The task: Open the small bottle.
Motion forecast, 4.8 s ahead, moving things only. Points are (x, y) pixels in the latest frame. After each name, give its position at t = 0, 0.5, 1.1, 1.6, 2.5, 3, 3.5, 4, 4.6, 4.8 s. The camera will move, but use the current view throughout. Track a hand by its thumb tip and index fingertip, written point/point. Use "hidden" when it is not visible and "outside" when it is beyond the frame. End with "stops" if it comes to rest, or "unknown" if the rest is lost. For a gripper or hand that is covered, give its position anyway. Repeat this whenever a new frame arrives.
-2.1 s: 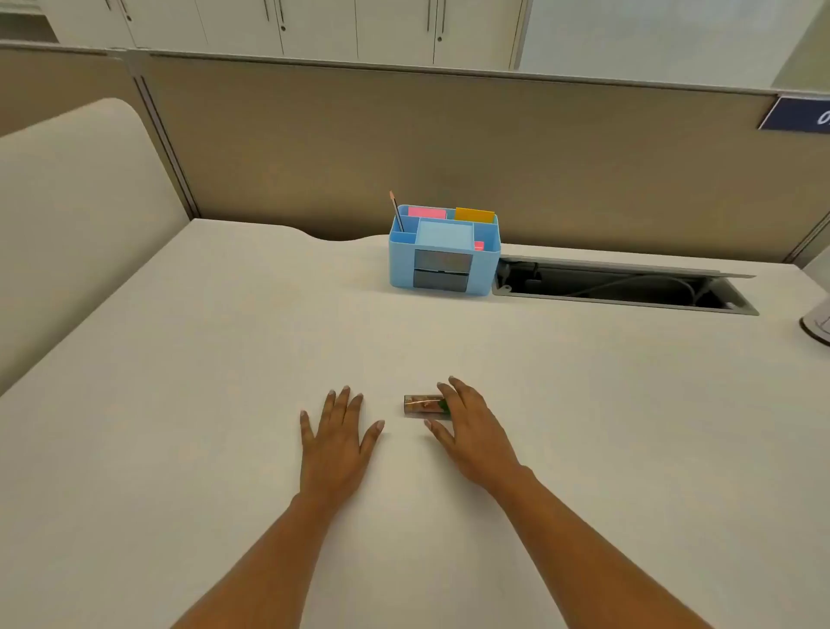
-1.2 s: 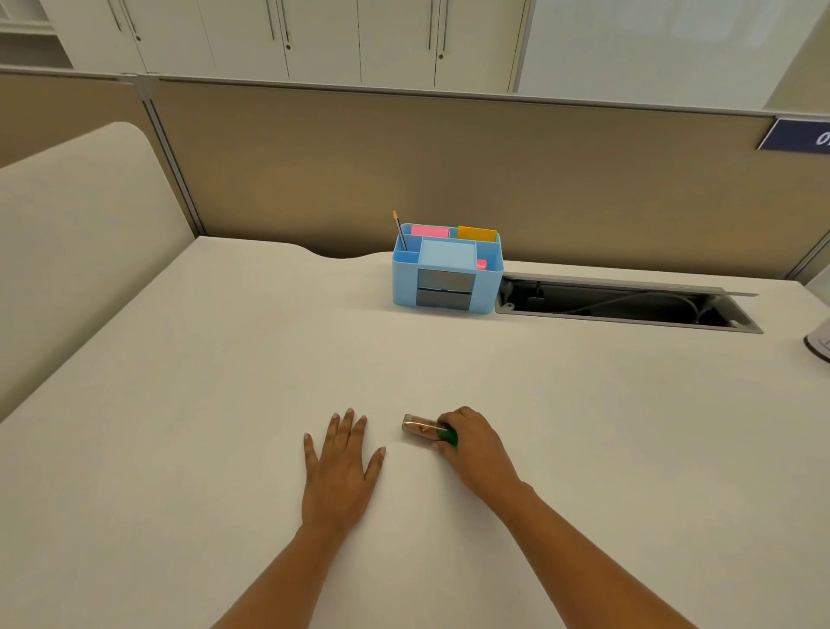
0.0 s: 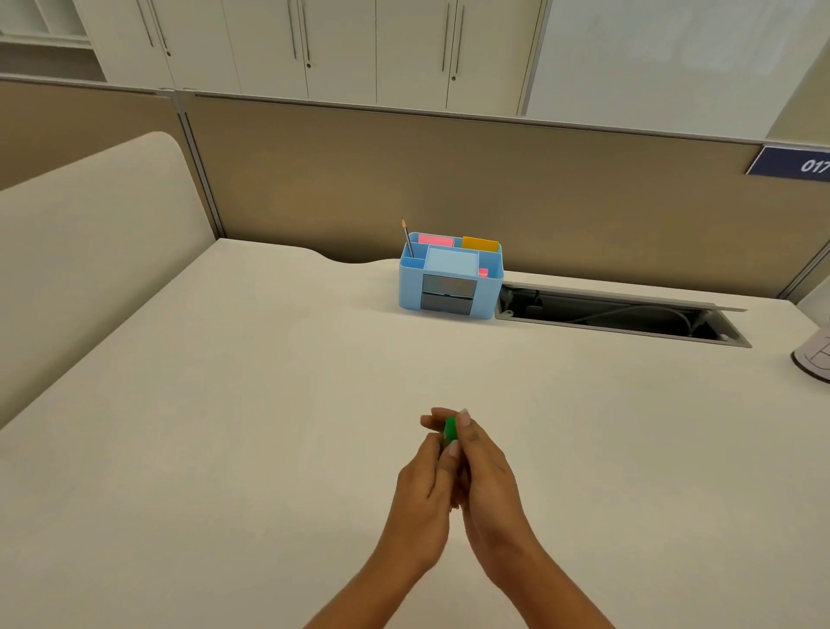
small clear bottle: (456, 467) (454, 473) (454, 469) (453, 467) (425, 431) (425, 438) (430, 439) (426, 435) (434, 428) (436, 429)
green bottle cap: (450, 428) (446, 422) (443, 417) (443, 415) (448, 406) (448, 409) (460, 406) (453, 404) (443, 415) (456, 412)
left hand: (454, 436)/(477, 461) (442, 432)/(480, 443) (440, 428)/(479, 431) (445, 423)/(471, 460) (444, 426)/(438, 428) (446, 430)/(449, 429) (459, 426)/(463, 418) (446, 431)/(444, 404) (457, 432)/(448, 394) (458, 436)/(448, 396)
right hand: (461, 416)/(421, 418) (458, 418)/(416, 431) (453, 411)/(421, 407) (447, 411)/(423, 408) (435, 407)/(412, 409) (420, 408)/(433, 424) (435, 403)/(461, 425) (426, 401)/(464, 431) (444, 378)/(441, 431) (441, 381)/(443, 431)

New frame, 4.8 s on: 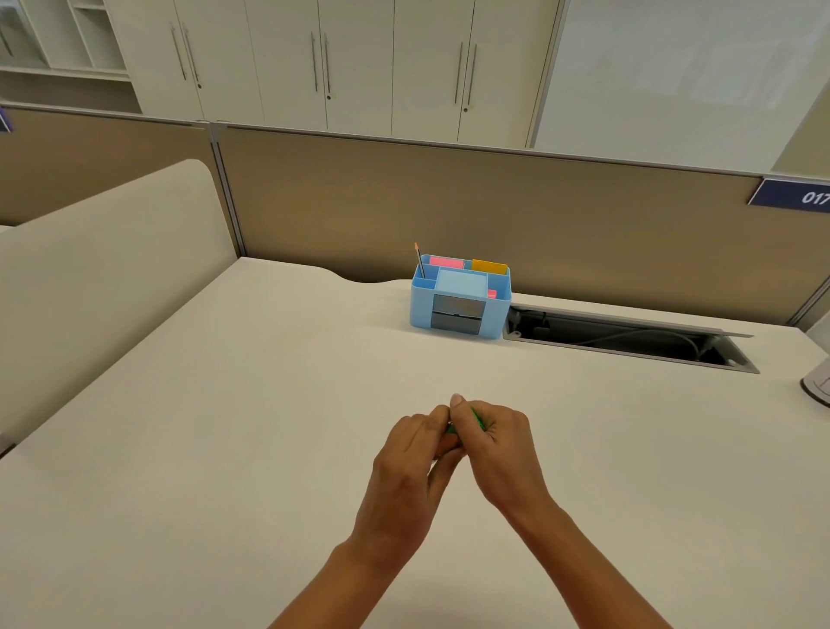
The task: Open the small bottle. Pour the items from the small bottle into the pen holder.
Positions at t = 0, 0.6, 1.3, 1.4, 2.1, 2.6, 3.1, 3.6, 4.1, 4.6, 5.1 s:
small clear bottle: (445, 438) (443, 434) (427, 417) (426, 417) (422, 425) (426, 420) (470, 427) (564, 457) (771, 439) outside outside
green bottle cap: (464, 423) (471, 413) (456, 400) (456, 401) (444, 426) (443, 432) (441, 437) (533, 463) (739, 445) outside hidden
left hand: (466, 446)/(457, 408) (466, 433)/(449, 403) (442, 421)/(443, 410) (435, 417)/(444, 410) (417, 401)/(456, 398) (425, 403)/(454, 399) (482, 436)/(484, 421) (574, 475)/(579, 452) (779, 453)/(781, 438) outside outside
right hand: (451, 393)/(451, 442) (448, 397)/(466, 431) (456, 399)/(443, 394) (459, 399)/(447, 392) (427, 437)/(444, 416) (432, 431)/(424, 413) (461, 451)/(465, 422) (551, 480)/(555, 451) (764, 456)/(769, 435) outside outside

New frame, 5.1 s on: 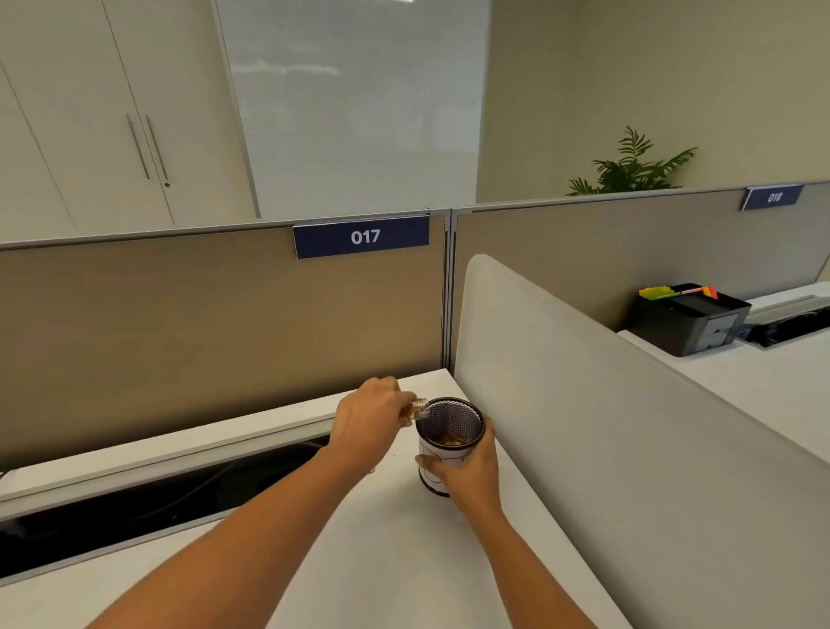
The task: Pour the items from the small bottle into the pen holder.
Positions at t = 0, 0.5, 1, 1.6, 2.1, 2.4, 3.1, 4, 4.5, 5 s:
small clear bottle: (412, 411) (433, 417) (437, 414) (442, 412) (452, 406) (451, 395) (452, 395) (437, 410) (448, 392) (442, 385)
left hand: (412, 405)/(414, 392) (429, 402)/(435, 394) (433, 396)/(433, 407) (435, 389)/(442, 392) (440, 397)/(447, 383) (433, 382)/(435, 383) (439, 385)/(443, 381) (423, 391)/(421, 391) (463, 389)/(448, 372) (434, 355)/(425, 372)
right hand: (413, 461)/(472, 413) (418, 456)/(470, 416) (418, 457)/(470, 417) (445, 426)/(470, 399) (453, 414)/(463, 394) (446, 415)/(475, 402) (443, 412)/(451, 393) (456, 424)/(466, 413) (439, 407)/(463, 393) (457, 413)/(460, 393)

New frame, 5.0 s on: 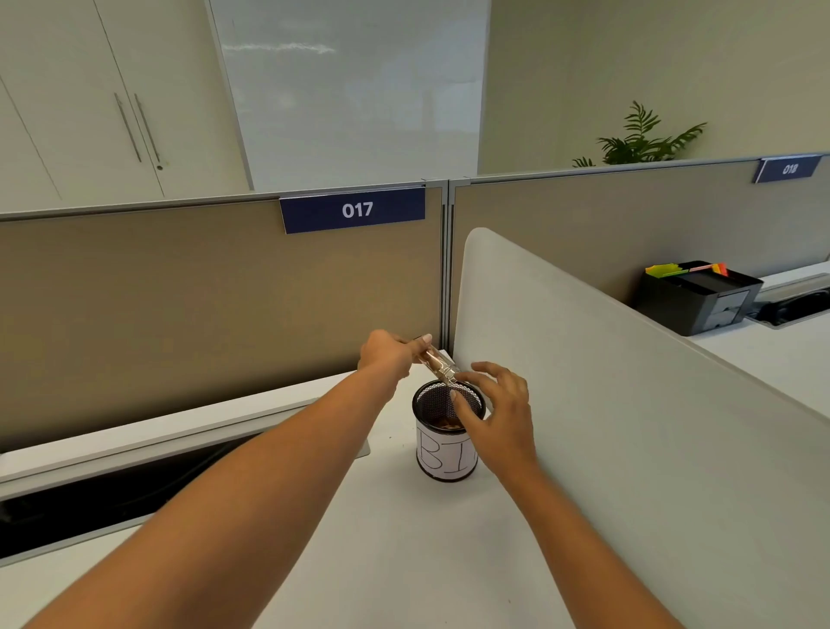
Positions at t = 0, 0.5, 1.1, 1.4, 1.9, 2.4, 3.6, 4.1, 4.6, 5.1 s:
small clear bottle: (438, 364) (447, 362) (435, 369) (434, 377) (444, 384) (441, 373) (434, 372) (438, 377) (449, 378) (458, 382)
green bottle cap: hidden hidden hidden (400, 356) (411, 366) hidden hidden (405, 365) (413, 364) (416, 377)
left hand: (430, 333)/(421, 351) (439, 337)/(431, 350) (431, 342)/(423, 350) (437, 362)/(425, 350) (449, 364)/(435, 352) (423, 348)/(423, 365) (423, 344)/(420, 345) (446, 370)/(430, 338) (451, 359)/(448, 346) (415, 352)/(439, 347)
right hand: (454, 393)/(457, 372) (434, 394)/(442, 353) (441, 410)/(441, 368) (453, 409)/(447, 400) (447, 395)/(459, 353) (427, 401)/(437, 365) (444, 412)/(438, 379) (454, 405)/(458, 400) (430, 394)/(446, 370) (443, 394)/(447, 377)

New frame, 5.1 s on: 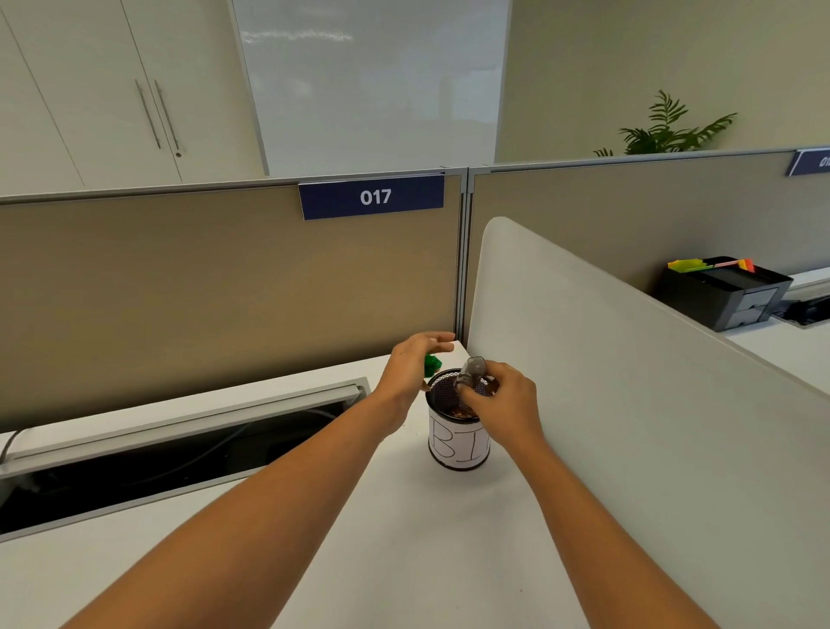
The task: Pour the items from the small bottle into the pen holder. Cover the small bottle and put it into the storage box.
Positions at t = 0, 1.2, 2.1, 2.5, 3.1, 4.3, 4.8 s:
small clear bottle: (473, 372) (281, 423) hidden hidden hidden hidden hidden
green bottle cap: (432, 366) (260, 474) hidden hidden hidden hidden hidden
left hand: (431, 340)/(456, 336) (267, 431)/(298, 418) unknown
right hand: (459, 383)/(463, 367) (258, 451)/(284, 422) unknown

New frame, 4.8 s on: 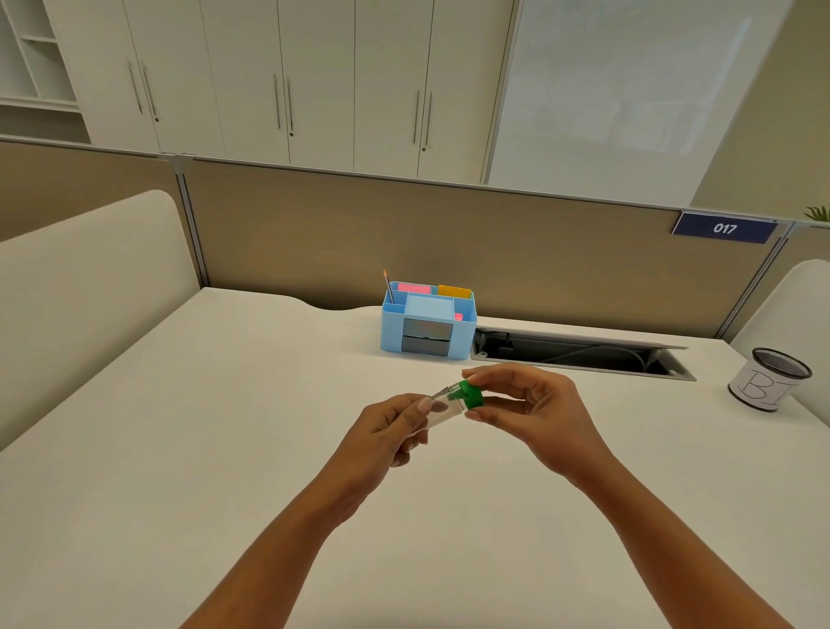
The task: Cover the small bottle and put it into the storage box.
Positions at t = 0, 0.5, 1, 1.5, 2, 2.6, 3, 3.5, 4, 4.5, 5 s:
small clear bottle: (442, 407) (444, 411) (445, 410) (448, 415) (452, 408) (441, 421) (440, 421) (439, 428) (422, 423) (426, 387) (431, 305)
green bottle cap: (468, 394) (473, 397) (470, 398) (471, 403) (472, 389) (449, 380) (449, 380) (443, 385) (412, 387) (415, 363) (417, 298)
left hand: (428, 397)/(453, 409) (436, 391)/(456, 429) (438, 399)/(457, 409) (443, 402)/(462, 410) (444, 399)/(463, 401) (440, 397)/(455, 404) (438, 398)/(452, 402) (432, 399)/(450, 399) (411, 396)/(422, 392) (397, 392)/(400, 390) (389, 395)/(371, 383)
right hand: (467, 414)/(466, 381) (472, 416)/(467, 383) (470, 418)/(465, 379) (472, 420)/(465, 384) (465, 410)/(464, 368) (415, 460)/(437, 368) (416, 449)/(442, 363) (417, 462)/(437, 372) (424, 420)/(432, 414) (423, 384)/(428, 374) (429, 307)/(435, 299)

